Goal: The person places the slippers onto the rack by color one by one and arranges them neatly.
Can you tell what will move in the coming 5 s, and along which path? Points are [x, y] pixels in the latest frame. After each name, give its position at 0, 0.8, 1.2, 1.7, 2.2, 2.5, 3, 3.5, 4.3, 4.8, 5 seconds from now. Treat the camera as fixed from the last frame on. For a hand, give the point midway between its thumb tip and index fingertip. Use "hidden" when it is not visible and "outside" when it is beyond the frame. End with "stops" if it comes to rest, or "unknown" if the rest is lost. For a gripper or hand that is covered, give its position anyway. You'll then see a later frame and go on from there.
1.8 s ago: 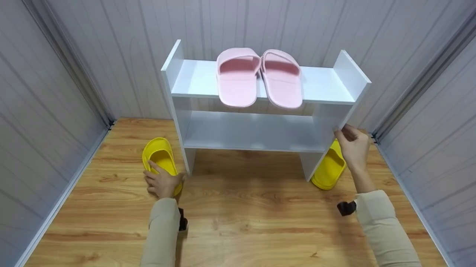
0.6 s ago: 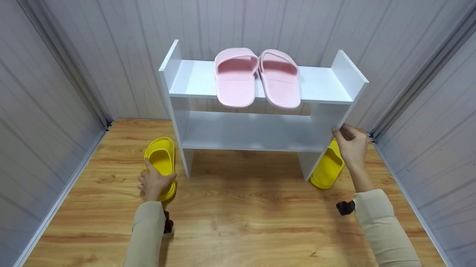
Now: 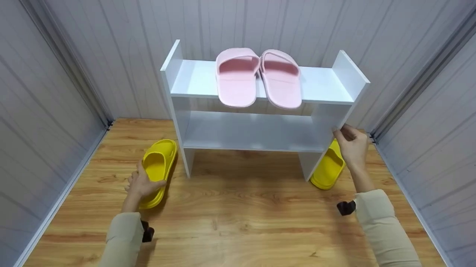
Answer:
yellow slipper: [157, 171] [151, 188] [149, 196] [154, 203] [168, 197] [174, 193] [189, 178] [199, 160] [211, 144] [214, 139] [214, 139]
left hand: [150, 170] [145, 184] [143, 191] [148, 196] [162, 192] [167, 189] [178, 176] [191, 158] [204, 144] [209, 141] [208, 140]

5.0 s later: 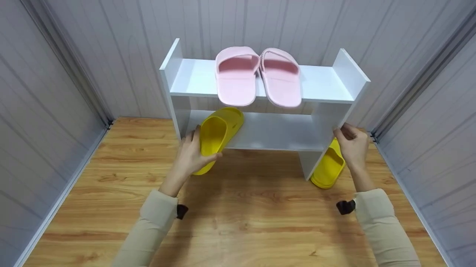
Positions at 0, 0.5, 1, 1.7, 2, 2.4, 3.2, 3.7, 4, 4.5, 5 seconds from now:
yellow slipper: [214, 138] [213, 138] [221, 134] [227, 129] stops
left hand: [208, 139] [192, 157] [207, 154] [221, 148] [209, 136] [178, 120] [179, 128] stops
right hand: [333, 124] [333, 124] [333, 124] [333, 124] [333, 124] [334, 124] [341, 125] [348, 144] [338, 153] [331, 160] [328, 167]

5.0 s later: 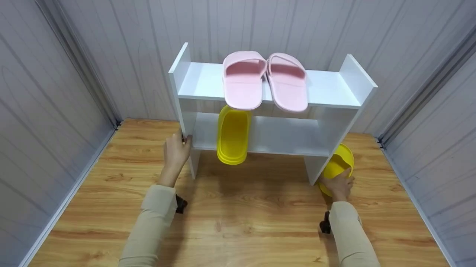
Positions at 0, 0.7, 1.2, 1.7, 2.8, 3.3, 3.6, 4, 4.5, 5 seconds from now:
yellow slipper: [337, 169] [339, 172] [342, 176] [348, 177] [354, 193] [339, 198] [323, 194] [312, 188] [305, 168] [304, 153]
right hand: [334, 171] [339, 173] [343, 174] [346, 172] [357, 188] [344, 191] [330, 188] [321, 185] [317, 169] [311, 157]

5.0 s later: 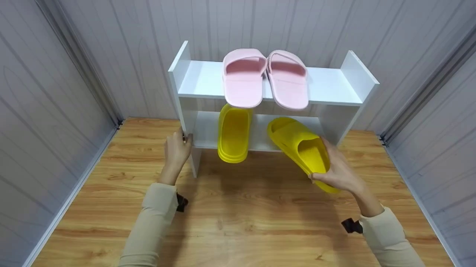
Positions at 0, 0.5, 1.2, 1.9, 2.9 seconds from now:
yellow slipper: [305, 151] [302, 146] [300, 142] [302, 143] [281, 134]
right hand: [312, 155] [307, 147] [309, 143] [327, 164] [291, 156]

